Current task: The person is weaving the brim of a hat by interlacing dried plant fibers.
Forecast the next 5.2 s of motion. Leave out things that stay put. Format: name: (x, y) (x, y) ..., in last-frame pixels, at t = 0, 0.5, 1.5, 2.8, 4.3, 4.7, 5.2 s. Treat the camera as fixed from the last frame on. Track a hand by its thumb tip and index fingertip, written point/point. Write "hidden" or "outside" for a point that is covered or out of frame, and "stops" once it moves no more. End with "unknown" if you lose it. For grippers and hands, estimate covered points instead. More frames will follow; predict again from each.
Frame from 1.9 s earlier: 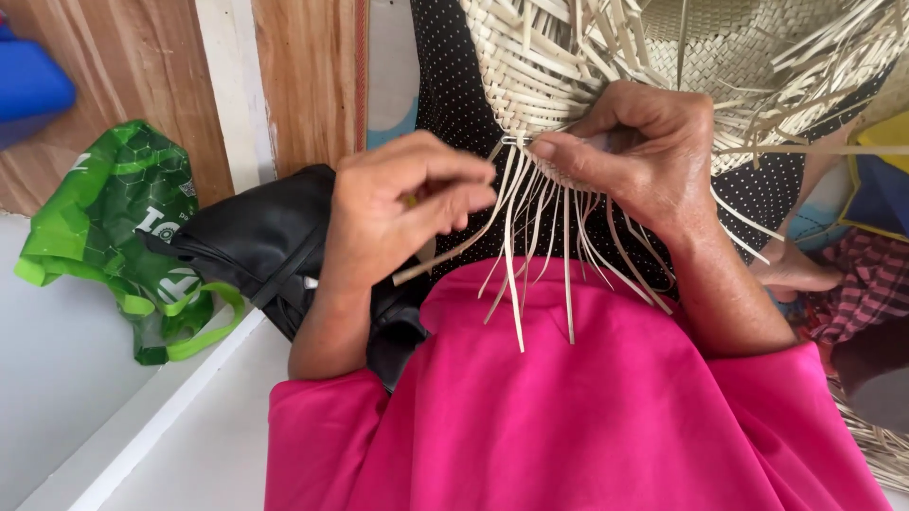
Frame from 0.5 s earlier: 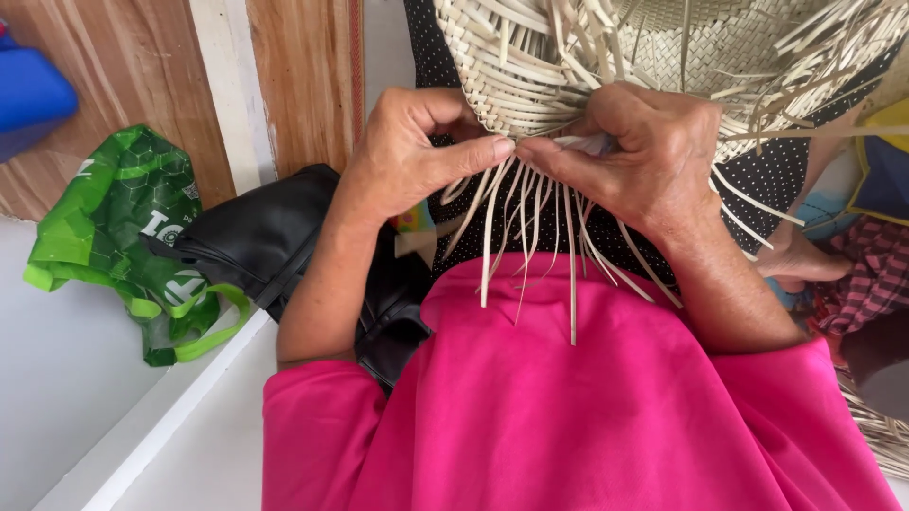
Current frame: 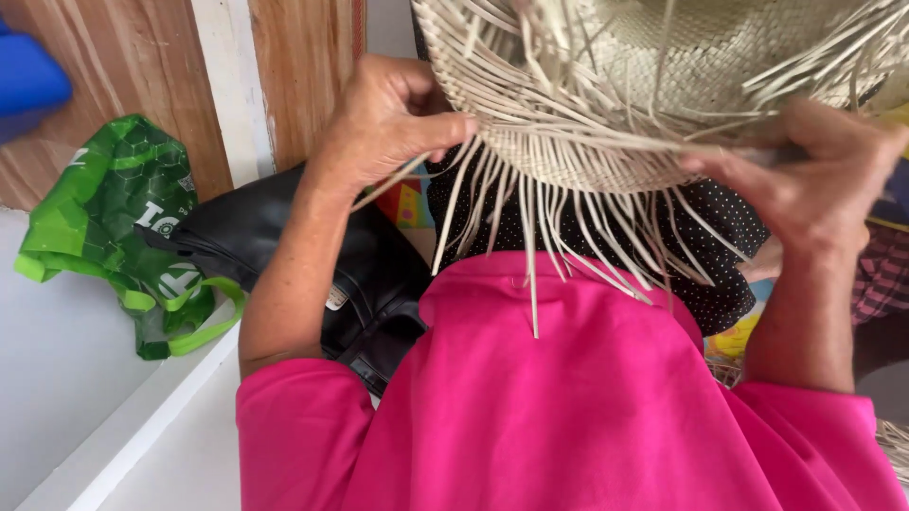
woven straw hat with loose fibers: (646, 78) (648, 54) (656, 53) (687, 51) (663, 54) (647, 70) (665, 54)
small metal weaving tool with white handle: (753, 153) (592, 127) (584, 137) (596, 134) (605, 134) (803, 209) (600, 131)
left hand: (472, 132)/(467, 116) (485, 114)/(497, 107) (493, 106)/(483, 137) (500, 177)/(498, 148) (496, 133)/(497, 110) (490, 110)/(488, 87) (501, 99)/(497, 123)
right hand: (689, 153)/(755, 154) (549, 116)/(599, 132) (530, 120)/(580, 142) (553, 138)/(581, 138) (543, 116)/(630, 135) (771, 202)/(788, 213) (560, 116)/(603, 127)

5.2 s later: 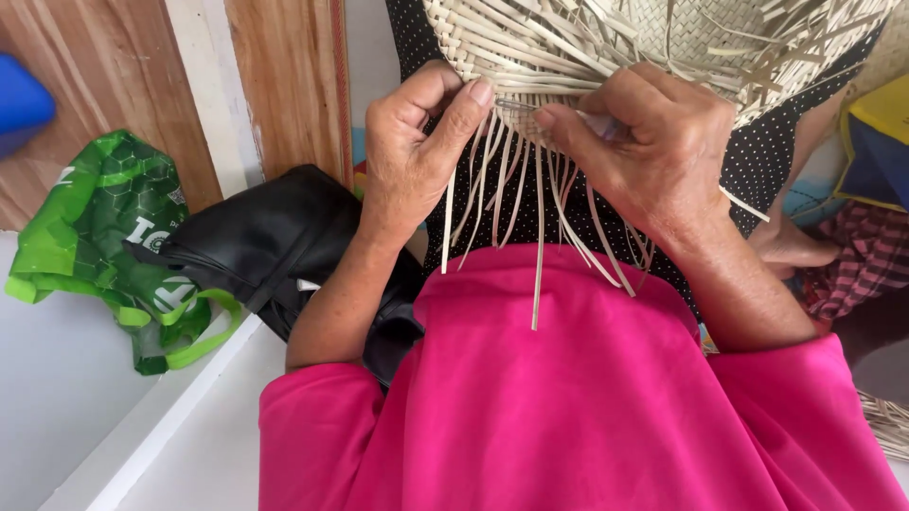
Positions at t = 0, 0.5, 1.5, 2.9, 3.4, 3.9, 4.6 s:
woven straw hat with loose fibers: (653, 40) (649, 41) (650, 35) (670, 29) (666, 29) (659, 37) (639, 42)
small metal weaving tool with white handle: (589, 122) (582, 121) (564, 118) (590, 118) (586, 122) (586, 133) (641, 117)
left hand: (484, 93)/(481, 118) (494, 97)/(500, 107) (493, 109)/(483, 130) (497, 160)/(481, 130) (513, 128)/(491, 98) (512, 133)/(484, 105) (485, 108)/(487, 98)
right hand: (547, 108)/(592, 119) (541, 116)/(579, 126) (535, 119)/(574, 123) (544, 124)/(575, 126) (546, 128)/(568, 131) (536, 127)/(601, 136) (561, 118)/(648, 123)

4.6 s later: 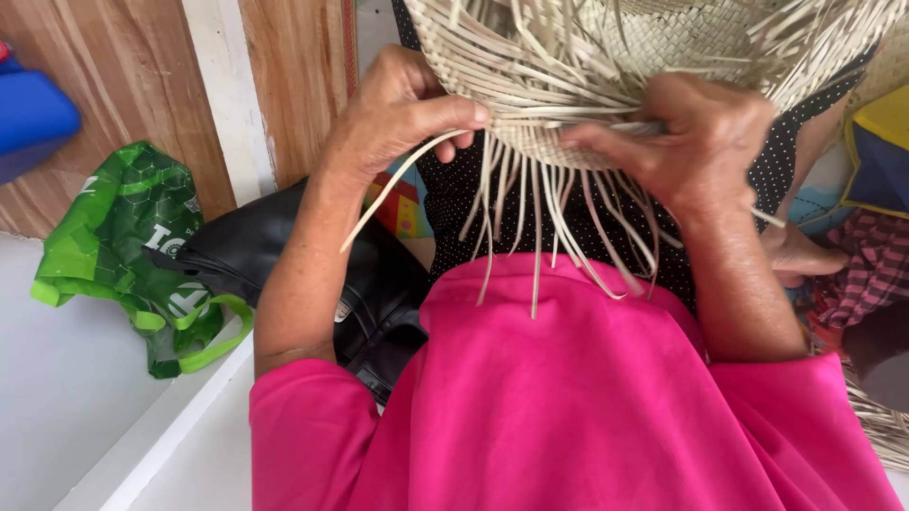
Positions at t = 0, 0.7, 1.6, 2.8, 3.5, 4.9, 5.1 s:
woven straw hat with loose fibers: (632, 57) (632, 49) (656, 7) (653, 16) (662, 7) (674, 8) (669, 11)
small metal weaving tool with white handle: (636, 128) (696, 193) (582, 103) (566, 104) hidden hidden hidden
left hand: (486, 120)/(488, 110) (491, 134)/(487, 121) (493, 108)/(492, 93) (494, 91)/(493, 104) (503, 119)/(502, 122) (496, 105)/(515, 92) (502, 105)/(521, 94)
right hand: (560, 129)/(644, 133) (677, 215)/(696, 191) (545, 98)/(578, 107) (534, 90)/(566, 108) (534, 106)/(566, 106) (535, 98)/(556, 107) (537, 99)/(557, 107)

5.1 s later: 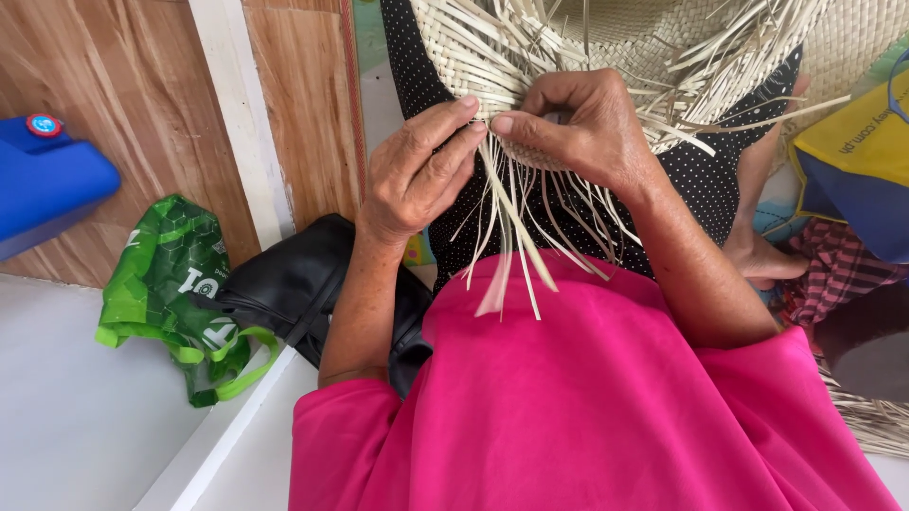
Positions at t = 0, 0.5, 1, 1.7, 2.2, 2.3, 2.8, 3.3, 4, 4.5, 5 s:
woven straw hat with loose fibers: (604, 45) (602, 46) (607, 49) (608, 50) (617, 40) (617, 42) (610, 50) outside outside outside (603, 57)
left hand: (470, 134)/(482, 124) (486, 123)/(495, 113) (488, 119)/(499, 116) (470, 129)/(474, 128) (499, 160)/(506, 157) (502, 210)/(507, 206) (458, 144)/(461, 124) (467, 138)/(459, 111) (484, 149)/(468, 156) (481, 169)/(475, 161) (483, 178)/(464, 189)
right hand: (500, 127)/(519, 133) (508, 125)/(524, 129) (498, 126)/(520, 137) (493, 142)/(524, 133) (500, 132)/(529, 129) (496, 127)/(526, 126) (508, 126)/(522, 131) (500, 141)/(502, 138) (506, 142)/(529, 130) (505, 168)/(555, 155) (505, 167)/(568, 171)

